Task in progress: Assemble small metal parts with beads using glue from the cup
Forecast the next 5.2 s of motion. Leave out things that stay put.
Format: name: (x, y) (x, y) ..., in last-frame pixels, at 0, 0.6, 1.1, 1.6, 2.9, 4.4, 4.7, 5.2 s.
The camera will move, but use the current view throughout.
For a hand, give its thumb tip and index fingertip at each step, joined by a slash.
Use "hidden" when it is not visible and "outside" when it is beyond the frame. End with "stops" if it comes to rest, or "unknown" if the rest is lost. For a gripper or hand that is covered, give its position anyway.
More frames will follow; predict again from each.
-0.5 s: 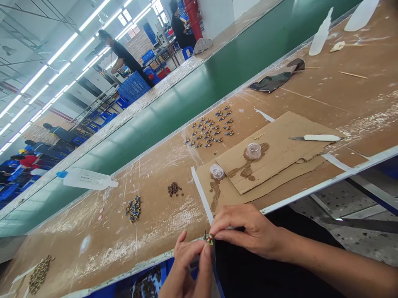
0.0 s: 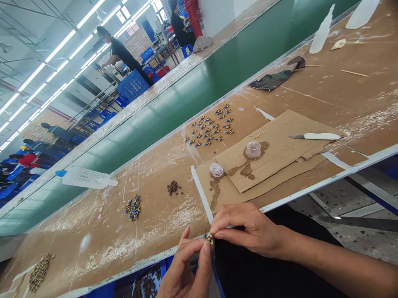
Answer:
small gold and blue metal part: (210, 238) (212, 240) (215, 246) (215, 246) (181, 243) (185, 232) (179, 231) (194, 234)
left hand: (207, 247)/(208, 247) (207, 250)/(211, 250) (210, 260)/(218, 259) unknown
right hand: (218, 236)/(212, 239) (219, 237)/(213, 240) (222, 242)/(213, 243) (222, 241)/(214, 243) (193, 211)/(194, 216) (193, 204)/(191, 207) (188, 207)/(190, 211) (315, 134)/(305, 134)

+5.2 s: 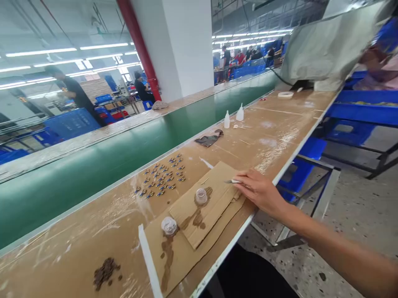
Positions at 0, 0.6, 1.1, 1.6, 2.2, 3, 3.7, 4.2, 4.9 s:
white-handled craft knife: (236, 181) (214, 262) outside outside outside outside outside stops
right hand: (237, 185)/(232, 184) (220, 265)/(212, 264) outside outside outside outside outside outside outside

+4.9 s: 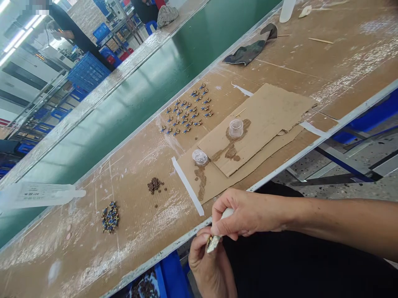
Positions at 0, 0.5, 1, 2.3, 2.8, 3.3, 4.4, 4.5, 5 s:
small gold and blue metal part: (210, 240) (216, 242) (209, 240) (210, 240) (183, 239) (183, 240) (191, 253) (191, 251) (185, 255)
white-handled craft knife: (225, 217) (225, 215) (224, 216) (225, 215) (211, 214) (204, 224) (197, 227) (196, 226) (201, 235)
left hand: (214, 242)/(206, 239) (218, 243)/(211, 241) (213, 244)/(205, 238) (211, 244)/(206, 241) (184, 246)/(184, 240) (187, 246)/(181, 243) (197, 254)/(185, 249) (196, 256)/(185, 249) (183, 259)/(183, 255)
right hand: (211, 236)/(222, 234) (215, 235)/(222, 233) (211, 237)/(222, 234) (211, 231)/(220, 231) (202, 221)/(206, 223) (198, 225)/(209, 243) (189, 257)/(185, 249) (189, 245)/(184, 242) (195, 241)/(195, 252)

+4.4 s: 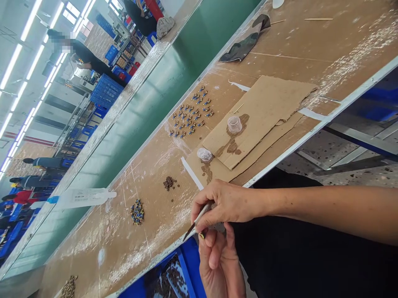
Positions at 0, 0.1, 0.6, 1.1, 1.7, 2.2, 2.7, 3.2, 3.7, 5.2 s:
small gold and blue metal part: (202, 235) (202, 234) (196, 236) (198, 245) (199, 240) (197, 236) (191, 234) (191, 233) (193, 238) (183, 240)
white-handled craft knife: (203, 213) (203, 212) (207, 218) (217, 222) (217, 220) (215, 218) (210, 205) (209, 215) (211, 219) (206, 209)
left hand: (208, 237)/(196, 231) (207, 238)/(196, 231) (195, 239)/(195, 236) (203, 248)/(196, 241) (202, 244)/(196, 237) (199, 240)/(195, 237) (189, 236)/(193, 236) (192, 235)/(194, 232) (196, 241)/(193, 233) (183, 242)/(189, 245)
right hand: (197, 235)/(194, 230) (197, 226)/(193, 224) (201, 223)/(203, 232) (208, 243)/(216, 249) (208, 240)/(216, 245) (204, 236)/(214, 240) (197, 216)/(208, 221) (199, 230)/(207, 234) (201, 237)/(208, 240) (195, 215)/(204, 222)

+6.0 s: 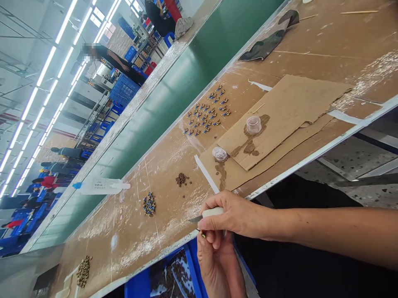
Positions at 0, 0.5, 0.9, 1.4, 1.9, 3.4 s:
small gold and blue metal part: (203, 234) (207, 231) (210, 232) (211, 233) (207, 233) (186, 236)
white-handled craft knife: (211, 213) (224, 213) (226, 214) (227, 212) (226, 215) (221, 209)
left hand: (200, 236)/(202, 228) (205, 237)/(207, 235) (208, 238)/(211, 244) (211, 243)/(210, 241) (169, 274)/(159, 268) (112, 275)/(114, 297)
right hand: (198, 228)/(206, 231) (208, 230)/(220, 229) (207, 233)/(224, 231) (209, 229)/(223, 227) (210, 235)/(222, 233) (209, 212)/(223, 214)

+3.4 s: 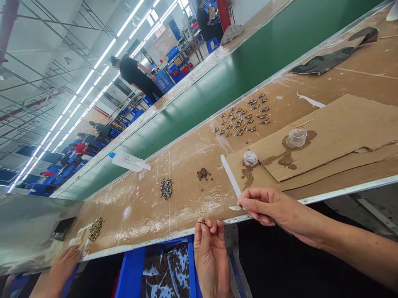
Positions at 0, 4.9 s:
small gold and blue metal part: (201, 222) (162, 168)
left hand: (136, 231)/(137, 247) (158, 188)/(157, 189)

